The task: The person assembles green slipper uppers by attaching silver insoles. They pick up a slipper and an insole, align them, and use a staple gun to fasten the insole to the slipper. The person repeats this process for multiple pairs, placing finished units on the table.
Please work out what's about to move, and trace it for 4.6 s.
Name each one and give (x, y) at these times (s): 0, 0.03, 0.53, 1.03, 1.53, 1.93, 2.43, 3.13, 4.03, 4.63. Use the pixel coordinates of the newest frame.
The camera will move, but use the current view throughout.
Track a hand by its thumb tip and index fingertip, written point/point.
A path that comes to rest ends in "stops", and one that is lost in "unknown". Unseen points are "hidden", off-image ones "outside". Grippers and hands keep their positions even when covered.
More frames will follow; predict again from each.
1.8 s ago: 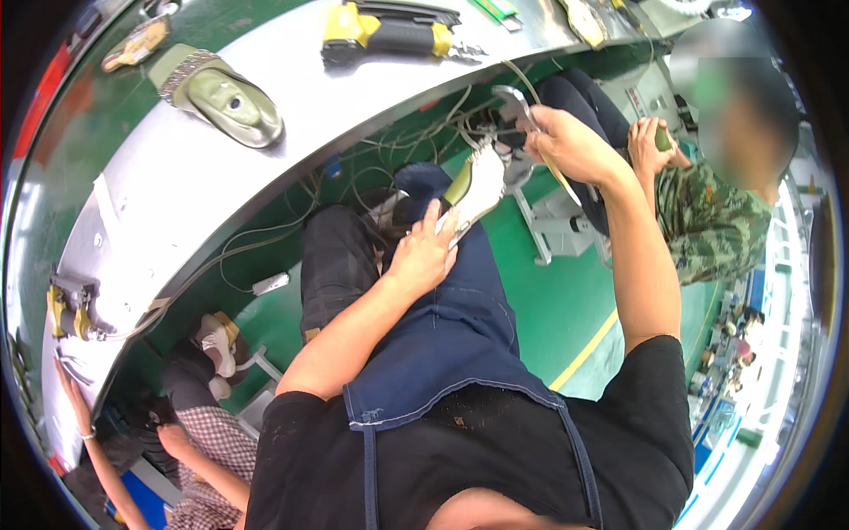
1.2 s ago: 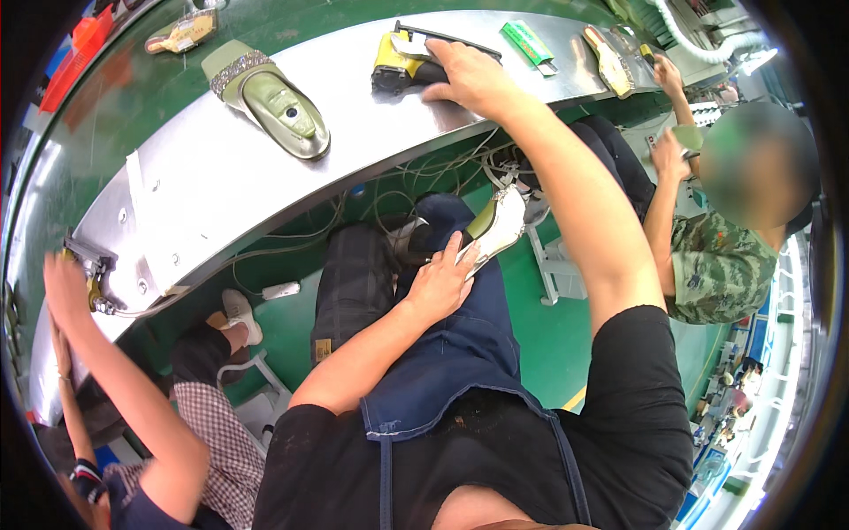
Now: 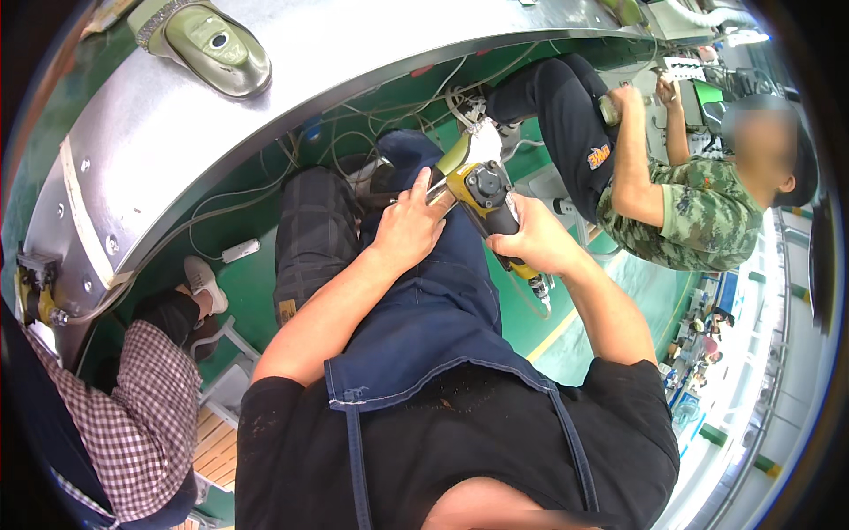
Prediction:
green slipper on last with glitter band: (467, 156) (467, 157) (459, 202) (450, 221) (446, 232) (433, 229) (435, 273) (455, 303) (465, 283) (459, 278)
yellow-handled lasting pliers: hidden hidden hidden (349, 4) (396, 17) stops
yellow and black pneumatic staple gun: (494, 212) (494, 213) (515, 22) outside outside stops
left hand: (437, 224)/(449, 194) (437, 224)/(449, 194) (419, 226)/(409, 165) (433, 232)/(415, 208) (438, 222)/(424, 209) (460, 268)/(420, 189) (451, 269)/(439, 228) (460, 326)/(448, 251) (450, 284)/(449, 272) (454, 281)/(441, 246)
right hand: (493, 244)/(495, 222) (494, 243)/(495, 221) (500, 29)/(522, 13) (365, 7)/outside (450, 261)/(459, 230) (442, 283)/(460, 212) (467, 338)/(482, 275) (466, 318)/(452, 244) (490, 285)/(459, 214) (488, 280)/(452, 206)

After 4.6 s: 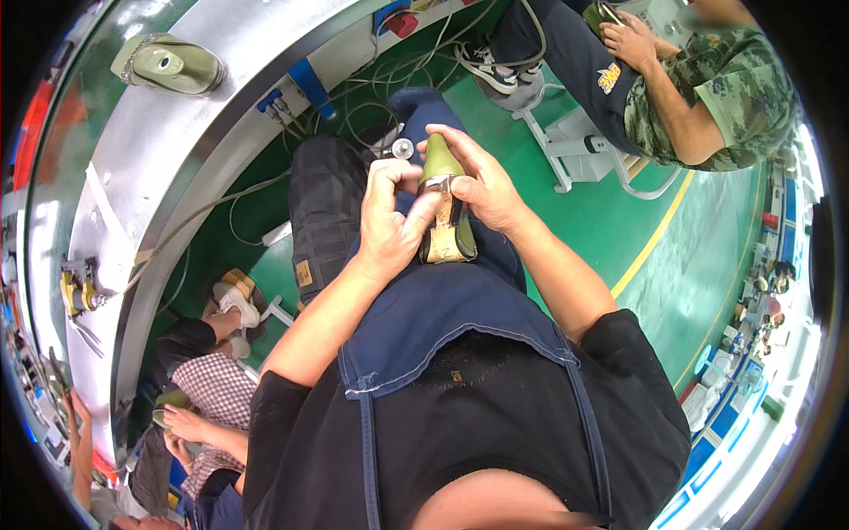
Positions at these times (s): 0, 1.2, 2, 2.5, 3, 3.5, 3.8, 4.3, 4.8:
green slipper on last with glitter band: (444, 199) (368, 212) (289, 145) (128, 130) (132, 96) (95, 85) (80, 106) (75, 124) (75, 124)
green slipper on last with glitter band: (168, 64) (168, 64) (168, 64) (168, 64) (149, 40) (99, 50) (81, 73) (76, 96) (76, 96)
left hand: (445, 207)/(418, 167) (408, 175)/(323, 90) (342, 138)/(287, 80) (180, 126)/(125, 85) (90, 112)/(98, 104) (97, 104)/(89, 110) (108, 98)/(94, 104) (120, 99)/(102, 99) (127, 106)/(109, 101)
right hand: (460, 185)/(428, 127) (385, 336)/(286, 160) (458, 317)/(330, 19) (174, 121)/(172, 70) (160, 80)/(180, 36) (102, 72)/(119, 47) (83, 98)/(96, 72) outside outside

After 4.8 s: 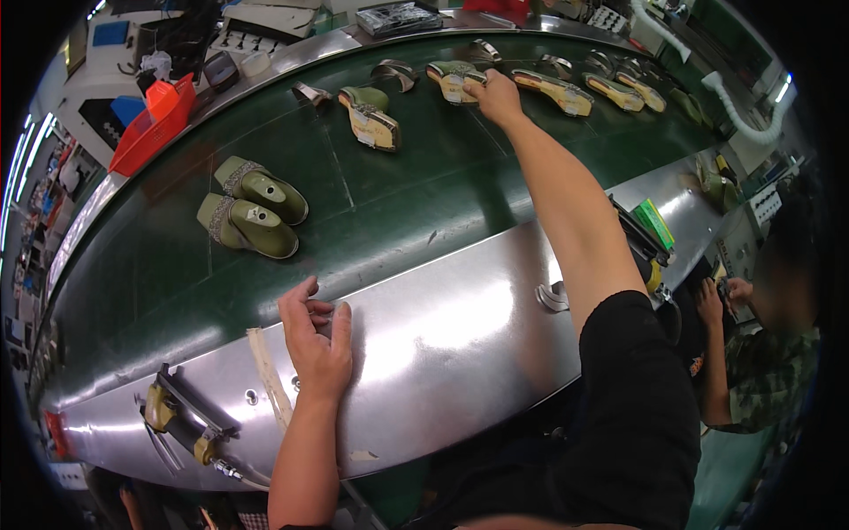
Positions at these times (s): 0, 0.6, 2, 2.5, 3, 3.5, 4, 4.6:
green slipper on last with glitter band: (458, 82) (459, 122) (441, 355) (461, 400) stops
metallic silver strap loop: (394, 73) hidden (336, 201) (410, 268) (404, 242) (406, 317) (409, 304) (407, 281)
left hand: (344, 310)/(315, 279) (355, 306)/(322, 274) (348, 251)/(336, 245) (391, 379)/(407, 382) (394, 444)/(367, 418) (411, 402)/(418, 381) (436, 320)/(442, 314) (407, 430)/(403, 393)
right hand: (464, 85)/(482, 85) (493, 130)/(489, 107) (431, 353)/(394, 357) (485, 331)/(473, 275) (492, 345)/(482, 328) (481, 455)/(518, 426) (468, 431)/(472, 430) (487, 348)/(465, 315)

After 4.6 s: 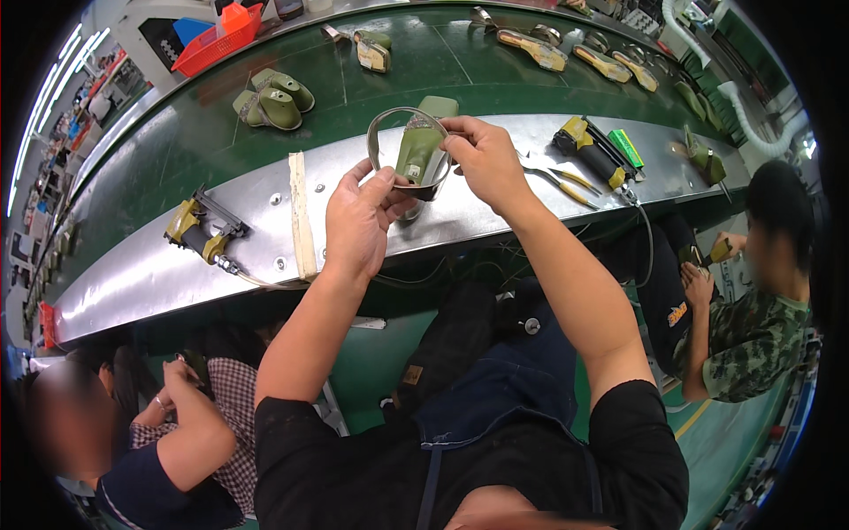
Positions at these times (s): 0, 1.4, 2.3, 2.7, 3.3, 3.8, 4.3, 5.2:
green slipper on last with glitter band: (423, 152) (423, 156) (550, 379) (556, 378) (539, 376) (516, 367) (523, 364) (528, 366)
metallic silver strap loop: (409, 152) (410, 177) (544, 392) (553, 379) (557, 347) (526, 316) (532, 314) (534, 318)
left hand: (383, 167)/(386, 162) (399, 220)/(386, 189) (520, 403)/(549, 344) (535, 409)/(530, 350) (550, 386)/(537, 353) (523, 350)/(518, 352) (526, 316)/(527, 310) (527, 322)/(527, 313)
right hand: (445, 139)/(436, 127) (407, 171)/(431, 134) (563, 352)/(536, 350) (588, 394)/(560, 356) (563, 352)/(563, 331) (517, 320)/(522, 323) (539, 321)/(534, 316) (540, 328)/(539, 315)

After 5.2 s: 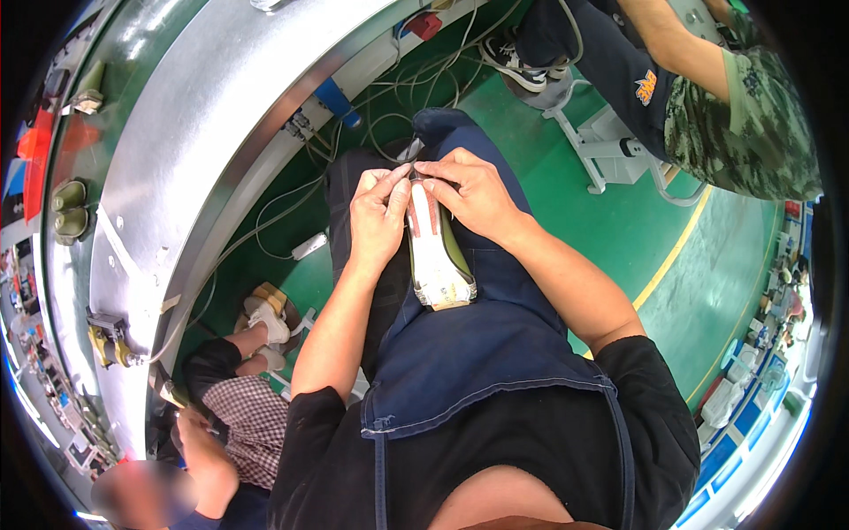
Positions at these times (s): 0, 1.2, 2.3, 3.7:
metallic silver strap loop: (417, 172) (428, 190) (432, 195) (428, 197)
left hand: (409, 183)/(407, 169) (449, 251)/(436, 227) (453, 252)/(403, 206) (453, 254)/(404, 194)
right hand: (429, 184)/(421, 165) (427, 239)/(428, 236) (375, 48)/(357, 8) (474, 233)/(469, 217)

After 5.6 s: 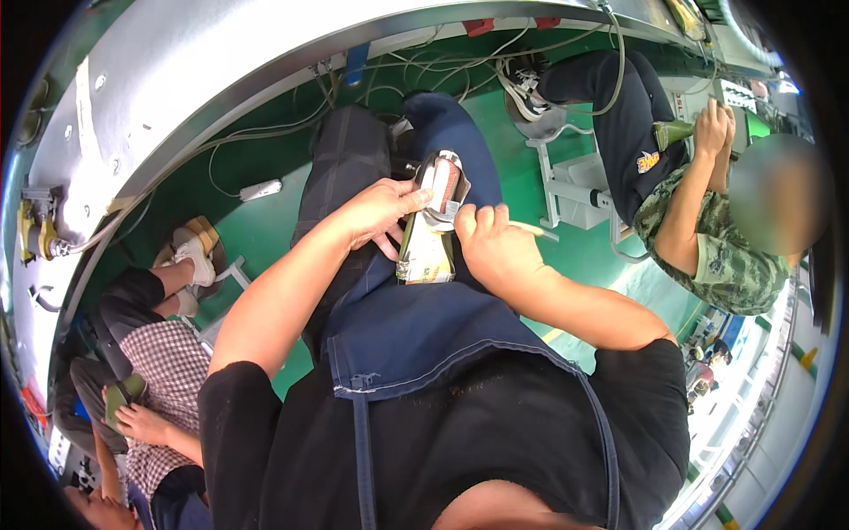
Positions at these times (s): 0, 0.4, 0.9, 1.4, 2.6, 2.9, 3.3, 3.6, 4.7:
yellow-handled lasting pliers: (484, 220) (466, 179) (448, 185) (436, 191) (491, 213) (484, 221) (486, 217) (477, 226) hidden
green slipper on last with glitter band: (432, 219) (430, 218) (432, 222) (436, 221) (491, 158) (494, 165) (494, 165) (494, 169) (495, 156)
left hand: (432, 192)/(435, 202) (436, 195)/(428, 202) (444, 210)/(425, 210) (453, 239)/(445, 217) (450, 206)/(455, 146) (448, 207)/(457, 151) (444, 208)/(458, 154) (443, 209)/(463, 158) (458, 207)/(474, 167)
right hand: (476, 233)/(476, 209) (482, 210)/(461, 159) (470, 220)/(428, 173) (469, 225)/(444, 178) (485, 214)/(485, 218) (484, 222)/(482, 224) (484, 218)/(484, 229) (478, 218)/(476, 218) outside

